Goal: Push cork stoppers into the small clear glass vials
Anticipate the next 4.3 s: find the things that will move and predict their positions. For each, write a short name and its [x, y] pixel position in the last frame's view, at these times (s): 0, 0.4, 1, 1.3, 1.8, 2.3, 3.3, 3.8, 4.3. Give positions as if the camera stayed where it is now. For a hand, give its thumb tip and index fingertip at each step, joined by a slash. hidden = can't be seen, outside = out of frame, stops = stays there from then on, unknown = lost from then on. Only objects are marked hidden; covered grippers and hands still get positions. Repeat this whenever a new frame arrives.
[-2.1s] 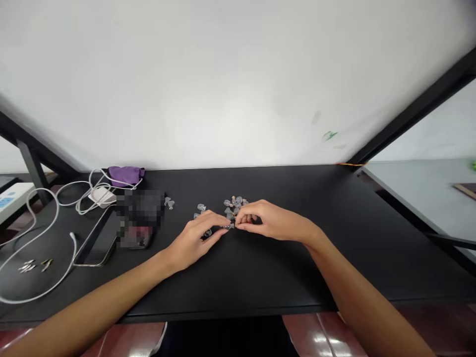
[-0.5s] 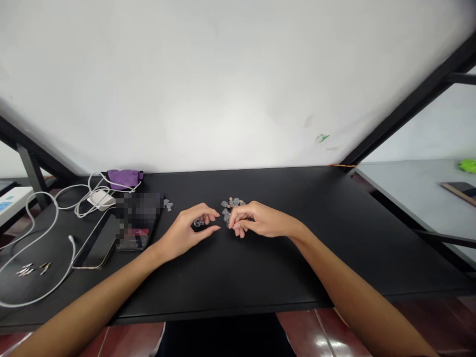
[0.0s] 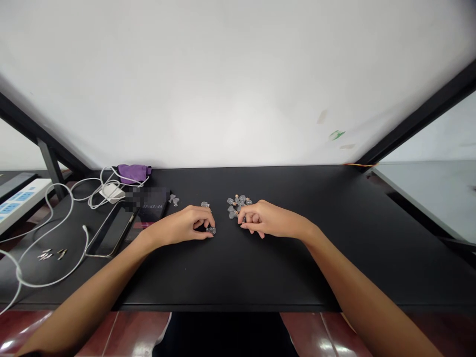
small clear glass vial: [212, 230] [222, 229] [228, 224] [226, 220] [227, 222] [227, 221] hidden hidden hidden
small clear glass vial: hidden hidden hidden hidden hidden hidden [206, 219] [206, 217] [225, 236]
small cork stopper: hidden [263, 224] [260, 224] [240, 214] [231, 227] [230, 223] hidden hidden hidden
left hand: [213, 235]/[212, 232] [221, 234]/[229, 229] [227, 231]/[227, 226] [225, 222]/[223, 219] [227, 220]/[225, 219] [225, 220]/[221, 220] [213, 213]/[214, 199] [211, 222]/[210, 219] [226, 242]/[231, 237]
right hand: [243, 226]/[243, 229] [248, 210]/[251, 215] [261, 228]/[264, 228] [246, 225]/[247, 223] [234, 230]/[233, 226] [233, 226]/[229, 222] [257, 228]/[255, 230] [260, 223]/[259, 221] [267, 225]/[271, 225]

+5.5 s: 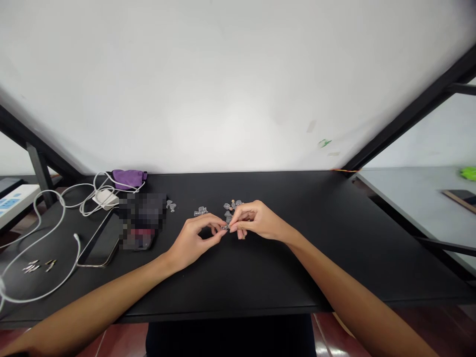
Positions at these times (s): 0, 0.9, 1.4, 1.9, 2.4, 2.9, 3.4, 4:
small clear glass vial: [225, 227] [221, 227] [223, 226] [222, 224] [222, 221] [246, 219] [251, 229] [250, 231]
small clear glass vial: hidden hidden hidden hidden hidden hidden [201, 211] [218, 221]
small cork stopper: [229, 228] [225, 226] [227, 226] hidden hidden hidden hidden [255, 236]
left hand: [225, 231]/[227, 228] [223, 231]/[226, 226] [225, 231]/[227, 227] [223, 229]/[222, 220] [220, 226]/[222, 219] [205, 210]/[207, 202] [198, 215]/[204, 208] [216, 224]/[222, 221]
right hand: [229, 231]/[232, 228] [225, 221]/[226, 222] [227, 226]/[228, 224] [228, 223]/[222, 226] [225, 220]/[225, 224] [248, 213]/[247, 215] [252, 234]/[253, 236] [267, 228]/[268, 225]

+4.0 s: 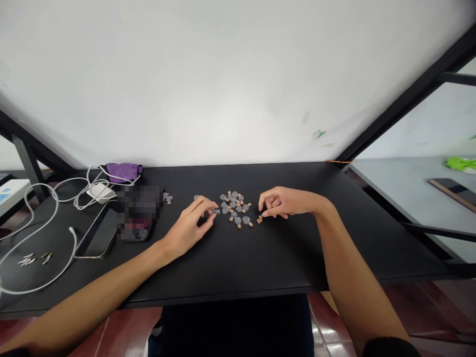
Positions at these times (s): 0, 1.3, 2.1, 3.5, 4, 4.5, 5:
small clear glass vial: [215, 211] [217, 217] [219, 214] [245, 186] hidden hidden hidden
small clear glass vial: hidden hidden hidden [191, 216] [204, 220] [217, 223] [218, 224]
small cork stopper: [261, 215] [220, 219] [220, 216] [247, 190] hidden hidden hidden
left hand: [213, 214]/[219, 210] [216, 220]/[223, 217] [214, 217]/[225, 213] [203, 233]/[193, 216] [206, 216]/[206, 218] [216, 226]/[217, 227] [217, 226]/[218, 227]
right hand: [263, 217]/[264, 214] [224, 223]/[225, 218] [222, 222]/[225, 217] [248, 193]/[248, 193] [253, 216]/[253, 213] [248, 217]/[247, 212] [263, 227]/[261, 218]

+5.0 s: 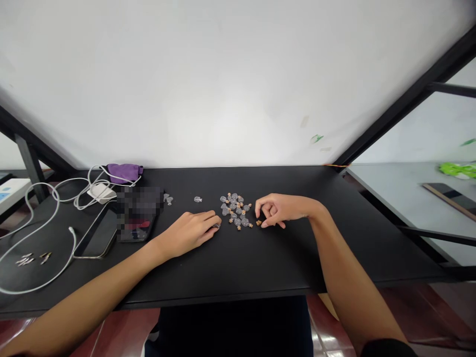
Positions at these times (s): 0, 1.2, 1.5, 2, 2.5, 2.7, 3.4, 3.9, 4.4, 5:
small cork stopper: [258, 223] [220, 221] [220, 221] [221, 226] stops
right hand: [262, 228]/[261, 220] [222, 223]/[223, 223] [221, 224]/[225, 225] [221, 229]/[227, 229] [220, 228]/[229, 228] [221, 229]/[229, 228] [221, 229]/[229, 228] [221, 229]/[228, 230] [222, 228]/[228, 230] [224, 227]/[228, 229]

